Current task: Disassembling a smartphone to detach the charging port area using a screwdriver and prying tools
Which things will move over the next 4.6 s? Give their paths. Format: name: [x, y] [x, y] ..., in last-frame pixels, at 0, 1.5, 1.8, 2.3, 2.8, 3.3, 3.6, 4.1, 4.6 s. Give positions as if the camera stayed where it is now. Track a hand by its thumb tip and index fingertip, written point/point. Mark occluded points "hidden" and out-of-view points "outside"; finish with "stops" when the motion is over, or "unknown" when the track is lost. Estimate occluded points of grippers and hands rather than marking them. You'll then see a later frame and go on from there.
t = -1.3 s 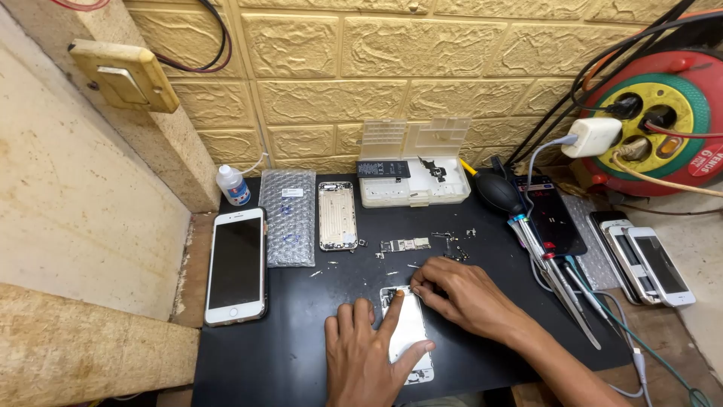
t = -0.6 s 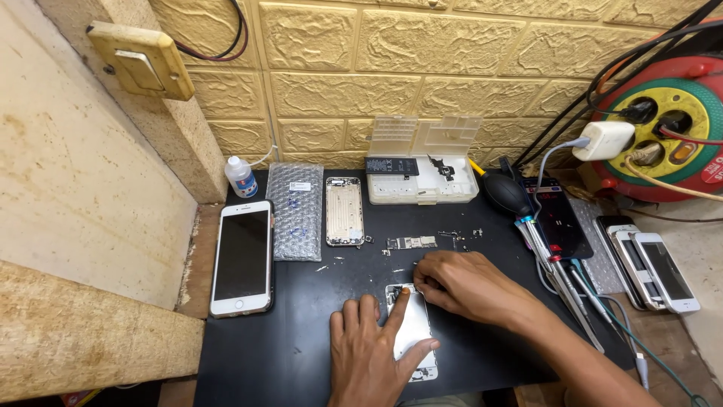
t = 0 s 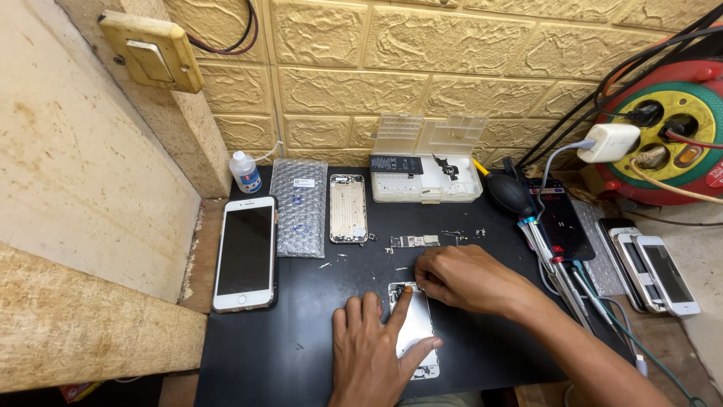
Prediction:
silver precision screwdriver with red cap: [572, 287] [572, 287] [572, 287] [630, 265] [515, 250] [497, 248] [498, 246] [495, 245] [487, 247]
left hand: [441, 339]/[409, 288] [437, 341]/[405, 289] [416, 346]/[386, 296] [449, 348]/[412, 285] [452, 349]/[413, 285] [450, 346]/[412, 284] stops
right hand: [420, 285]/[430, 286] [522, 264]/[517, 269] [556, 290]/[549, 289] [591, 276]/[591, 278] [461, 260]/[465, 254] [451, 265]/[454, 259] stops

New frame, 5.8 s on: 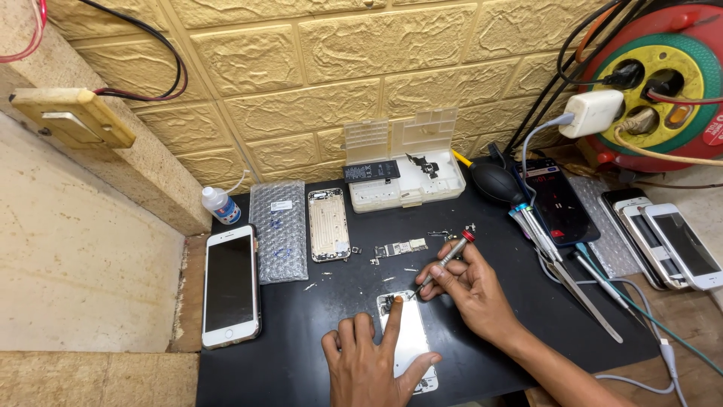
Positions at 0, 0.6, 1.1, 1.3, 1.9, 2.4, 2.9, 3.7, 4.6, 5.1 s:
silver precision screwdriver with red cap: [443, 263] [460, 264] [477, 267] [481, 248] [384, 257] [382, 256] [385, 257] [394, 254] [385, 256] [386, 259]
right hand: [434, 269]/[439, 262] [449, 269]/[454, 260] [460, 274]/[469, 264] [464, 258]/[471, 228] [380, 264]/[398, 228] [378, 263]/[396, 226] [382, 262]/[400, 225] [389, 261]/[408, 222] [382, 262]/[399, 223] [383, 263]/[401, 224]

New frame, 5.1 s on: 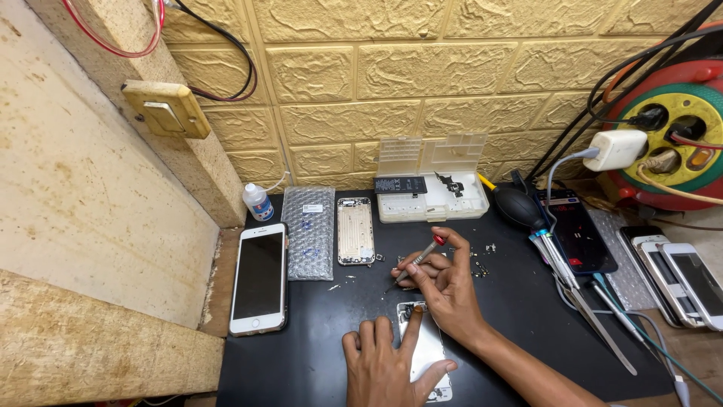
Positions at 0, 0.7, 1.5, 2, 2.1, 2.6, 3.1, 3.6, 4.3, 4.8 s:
silver precision screwdriver with red cap: [413, 266] [432, 264] [456, 280] [461, 266] [450, 288] [437, 301] stops
right hand: [410, 269]/[430, 234] [425, 271]/[449, 235] [452, 287]/[478, 255] [463, 278]/[460, 242] [441, 295]/[429, 290] [425, 309]/[415, 304] [431, 310]/[423, 307] [427, 304]/[422, 296] stops

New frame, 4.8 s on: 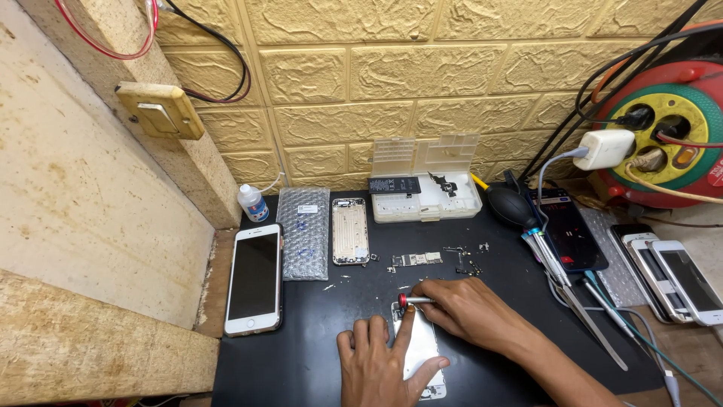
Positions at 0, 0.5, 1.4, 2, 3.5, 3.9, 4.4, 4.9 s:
silver precision screwdriver with red cap: [427, 301] [435, 290] [443, 281] [437, 284] [436, 287] [429, 289] stops
right hand: [422, 307]/[417, 300] [420, 297]/[417, 297] [435, 287]/[456, 257] [429, 290]/[449, 261] [431, 294]/[447, 262] [421, 297]/[438, 267] stops

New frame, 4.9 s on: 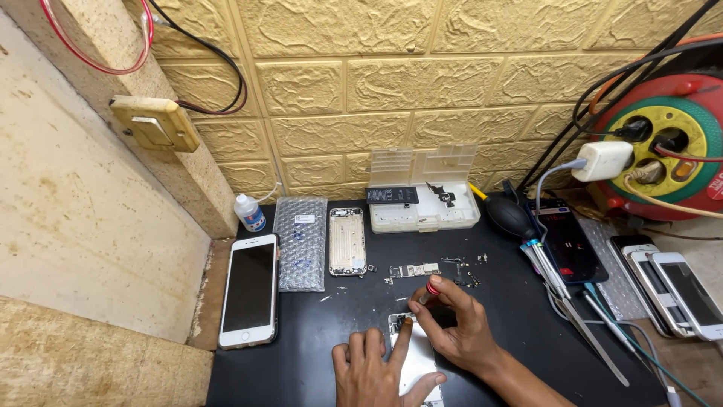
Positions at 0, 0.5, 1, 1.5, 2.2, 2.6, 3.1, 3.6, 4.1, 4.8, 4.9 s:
silver precision screwdriver with red cap: [424, 301] [423, 303] [423, 301] [424, 300] [415, 274] [402, 281] stops
right hand: [415, 305]/[430, 281] [417, 306]/[432, 282] [415, 306]/[432, 280] [416, 306]/[432, 279] [409, 282]/[433, 249] [396, 290]/[416, 257] [400, 286]/[422, 252] [396, 292]/[416, 258] [397, 289]/[418, 255] stops

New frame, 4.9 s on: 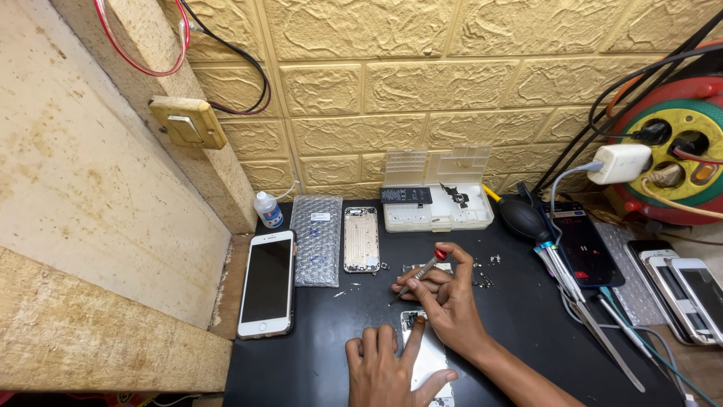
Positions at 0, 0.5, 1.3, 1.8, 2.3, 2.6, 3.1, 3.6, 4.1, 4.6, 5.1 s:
silver precision screwdriver with red cap: [418, 278] [418, 276] [467, 286] [463, 294] [461, 295] [458, 298] [448, 298] [446, 298] [442, 297] [496, 280] [483, 280]
right hand: [410, 285]/[432, 252] [411, 284]/[433, 251] [460, 296]/[489, 263] [455, 305]/[482, 272] [452, 306]/[477, 273] [449, 311]/[472, 278] [445, 310]/[460, 277] [439, 306]/[454, 277] [434, 308]/[451, 276] [485, 288]/[518, 253] [474, 287]/[503, 253]

